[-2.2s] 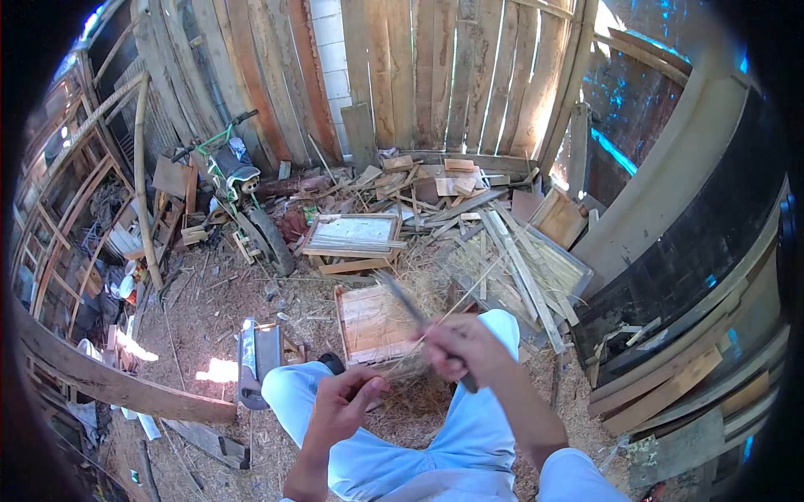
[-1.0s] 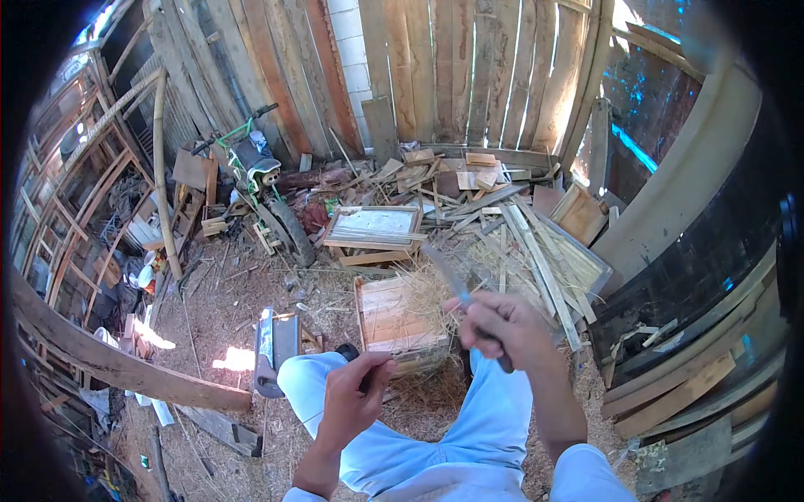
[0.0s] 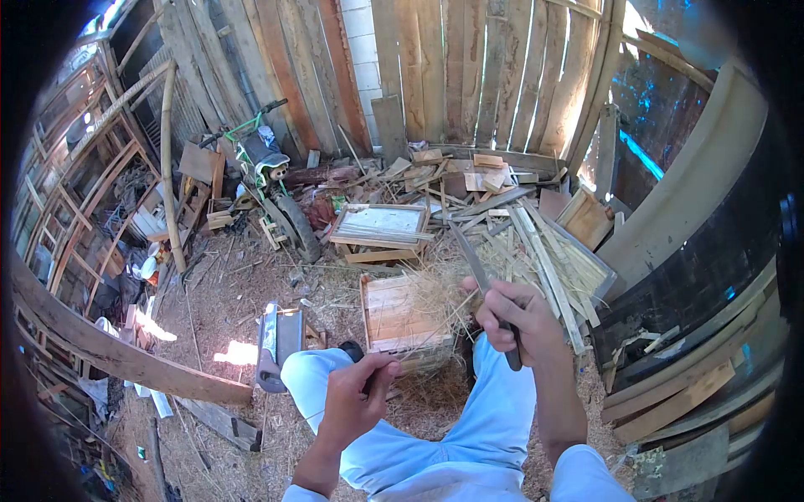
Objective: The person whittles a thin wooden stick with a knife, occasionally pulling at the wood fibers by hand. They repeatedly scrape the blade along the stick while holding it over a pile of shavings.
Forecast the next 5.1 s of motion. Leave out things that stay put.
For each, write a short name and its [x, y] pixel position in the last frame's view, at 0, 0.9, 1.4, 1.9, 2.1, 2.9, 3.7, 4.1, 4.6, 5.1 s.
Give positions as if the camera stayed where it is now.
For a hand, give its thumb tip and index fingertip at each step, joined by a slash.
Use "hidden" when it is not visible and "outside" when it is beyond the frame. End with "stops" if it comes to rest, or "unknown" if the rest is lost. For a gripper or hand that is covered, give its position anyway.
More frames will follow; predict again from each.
knife with dark handle: [487, 294] [460, 317] [478, 299] [454, 323] [445, 327] [434, 345] [468, 317] [503, 282] [432, 344] [438, 342]
left hand: [394, 365]/[395, 360] [402, 371]/[402, 366] [400, 366]/[397, 360] [404, 356]/[400, 352] [408, 355]/[403, 351] [411, 359]/[412, 354] [409, 362]/[409, 354] [409, 366]/[410, 355] [407, 350]/[404, 348] [416, 362]/[414, 363]
right hand: [485, 298]/[460, 290] [466, 321]/[446, 325] [484, 297]/[460, 304] [466, 313]/[442, 315] [451, 329]/[429, 328] [443, 345]/[421, 348] [474, 316]/[449, 316] [510, 276]/[485, 271] [440, 339]/[421, 317] [444, 344]/[424, 349]

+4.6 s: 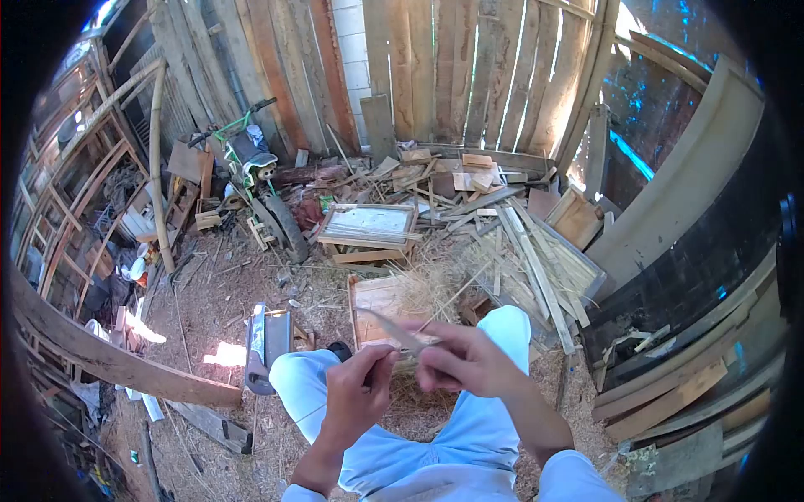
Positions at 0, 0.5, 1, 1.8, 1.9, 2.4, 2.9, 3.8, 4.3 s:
knife with dark handle: [418, 348] [425, 346] [433, 348] [491, 303] [452, 334] [483, 306] [482, 307] [522, 277] [423, 345]
thin wooden stick: [404, 344] [412, 358] [412, 361] [414, 363] [416, 363] [414, 365] [412, 361] [414, 367] [413, 352]
left hand: [393, 354]/[390, 352] [402, 366]/[401, 367] [404, 368]/[401, 365] [392, 377]/[389, 374] [398, 373]/[395, 369] [391, 377]/[390, 373] [390, 376]/[389, 371] [383, 381]/[381, 379] [404, 354]/[403, 350]
right hand: [427, 343]/[407, 320] [430, 348]/[410, 353] [438, 348]/[415, 351] [496, 298]/[465, 300] [465, 331]/[434, 332] [488, 302]/[462, 310] [488, 300]/[457, 306] [523, 279]/[493, 274] [429, 349]/[406, 344]

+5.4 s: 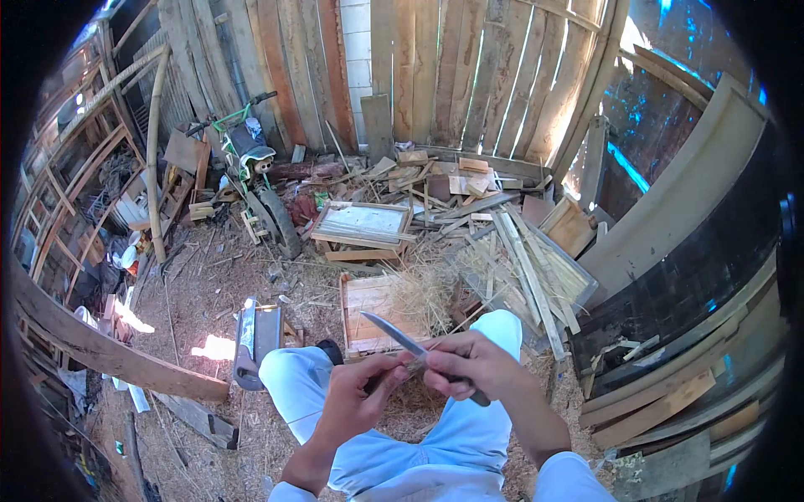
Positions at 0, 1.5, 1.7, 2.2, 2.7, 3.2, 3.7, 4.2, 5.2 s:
knife with dark handle: [423, 355] [465, 310] [475, 285] [436, 309] [409, 338] [424, 340] [417, 357] [427, 351] [452, 326]
thin wooden stick: [412, 363] [402, 361] [387, 341] [380, 329] [397, 336] [407, 356] [408, 363] stops
left hand: [403, 368]/[402, 362] [379, 368]/[378, 367] [364, 361]/[362, 362] [367, 342]/[363, 342] [392, 348]/[386, 346] [403, 362]/[399, 360] [404, 368]/[400, 366] [412, 367]/[407, 364] [406, 371]/[400, 370]
right hand: [433, 355]/[407, 354] [461, 312]/[435, 314] [481, 275]/[455, 272] [439, 305]/[457, 270] [412, 338]/[389, 328] [431, 340]/[403, 341] [423, 353]/[394, 348] [432, 350]/[411, 355] [456, 324]/[434, 328]

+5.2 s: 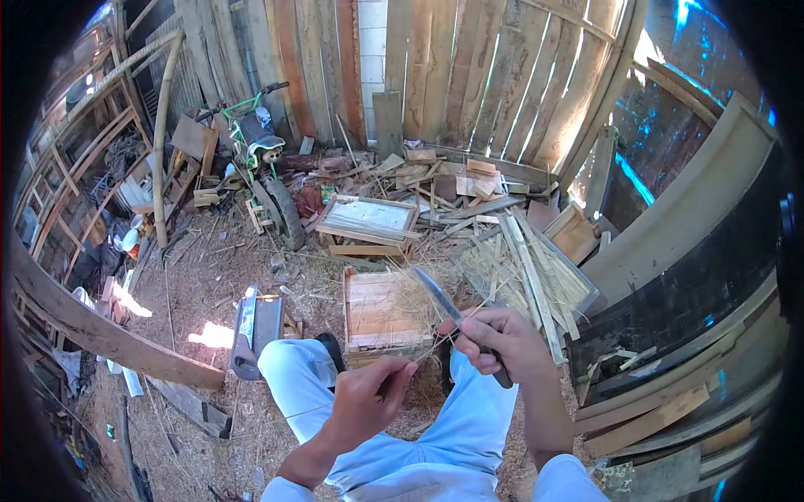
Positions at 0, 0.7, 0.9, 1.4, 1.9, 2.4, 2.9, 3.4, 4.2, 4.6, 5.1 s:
knife with dark handle: [462, 324] [509, 291] [420, 342] [420, 351] [494, 293] [417, 337] [475, 308] [450, 311] [409, 315] [440, 317] [485, 256]
thin wooden stick: [420, 358] [395, 343] [404, 342] [409, 356] [405, 361] [407, 343] [402, 359] [376, 328] [342, 278] [332, 254] [343, 248]
left hand: [413, 366]/[408, 365] [385, 352]/[381, 354] [401, 348]/[397, 347] [407, 358]/[403, 357] [392, 368]/[389, 367] [396, 349]/[395, 349] [393, 367]/[392, 366] [367, 336]/[374, 343] [336, 265]/[338, 260] [300, 226]/[301, 225] [233, 238]/[234, 234]
right hand: [467, 321]/[444, 325] [512, 273]/[488, 275] [424, 346]/[406, 352] [433, 345]/[407, 347] [500, 283]/[476, 285] [419, 336]/[398, 335] [478, 298]/[456, 304] [448, 293]/[430, 303] [405, 330]/[400, 327] [444, 330]/[440, 328] [489, 254]/[486, 248]

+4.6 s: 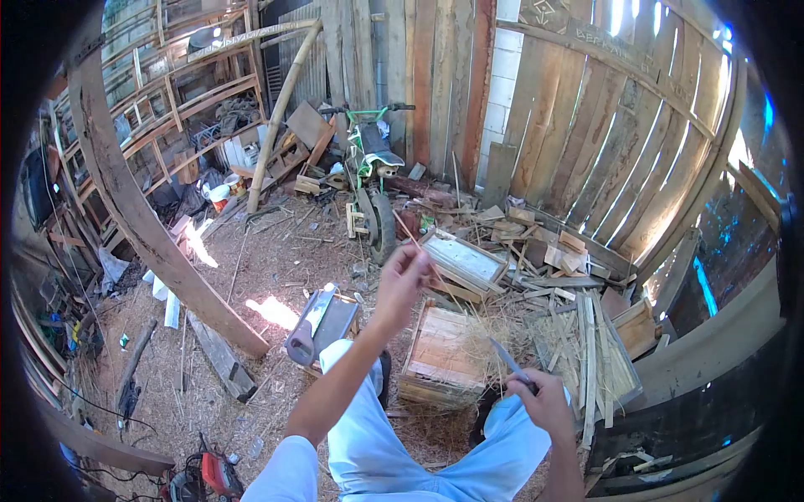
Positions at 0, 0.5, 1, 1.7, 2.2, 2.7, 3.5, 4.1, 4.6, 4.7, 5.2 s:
knife with dark handle: [515, 368] [570, 327] [591, 233] [501, 359] [500, 373] [503, 382] [508, 382] [510, 377] [561, 354] [549, 358] [525, 358]
thin wooden stick: [446, 285] [459, 284] [515, 283] [586, 315] [595, 332] [592, 339] [591, 344] [585, 340] [575, 338] [573, 333] [562, 315]
left hand: [427, 252]/[426, 251] [364, 240]/[365, 236] [445, 321]/[446, 319] [478, 371]/[480, 367] [486, 379]/[489, 377] [476, 385]/[477, 382] [482, 393]/[488, 384] [484, 394]/[485, 389] [469, 395]/[468, 393] [474, 390]/[474, 388] [474, 371]/[474, 375]
right hand: [515, 380]/[511, 377] [574, 326]/[572, 320] [606, 257]/[607, 229] [509, 363]/[493, 368] [507, 378]/[488, 373] [514, 384]/[494, 367] [513, 382]/[494, 381] [514, 378]/[498, 377] [563, 353]/[546, 349] [553, 358]/[535, 354] [526, 364]/[506, 362]

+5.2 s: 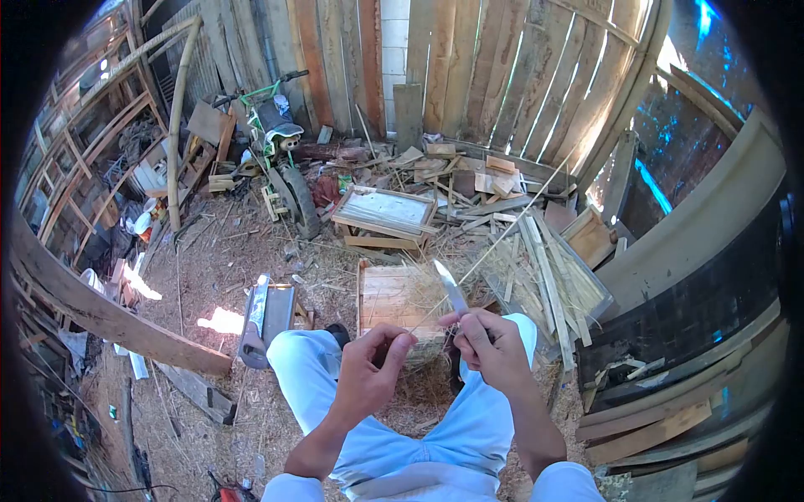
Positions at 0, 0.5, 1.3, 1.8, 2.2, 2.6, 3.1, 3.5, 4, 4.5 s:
knife with dark handle: [461, 309] [457, 315] [465, 315] [442, 335] [485, 302] [469, 307] [488, 312] [450, 331] [526, 291] [442, 330]
thin wooden stick: [492, 248] [485, 241] [514, 268] [524, 264] [516, 264] [520, 266] [529, 280] [544, 270] [540, 285] [539, 259]
left hand: [406, 338]/[410, 341] [399, 332]/[405, 334] [416, 347]/[420, 348] [424, 352]/[428, 349] [413, 350]/[418, 352] [424, 347]/[429, 349] [425, 352]/[431, 357] [429, 351]/[432, 350] [410, 357]/[412, 359] [418, 341]/[424, 345]
right hand: [463, 317]/[441, 319] [469, 308]/[438, 306] [472, 315]/[445, 309] [447, 338]/[426, 337] [489, 301]/[466, 302] [474, 314]/[451, 313] [487, 316]/[464, 312] [456, 333]/[435, 339] [532, 284]/[509, 291] [451, 333]/[427, 333]

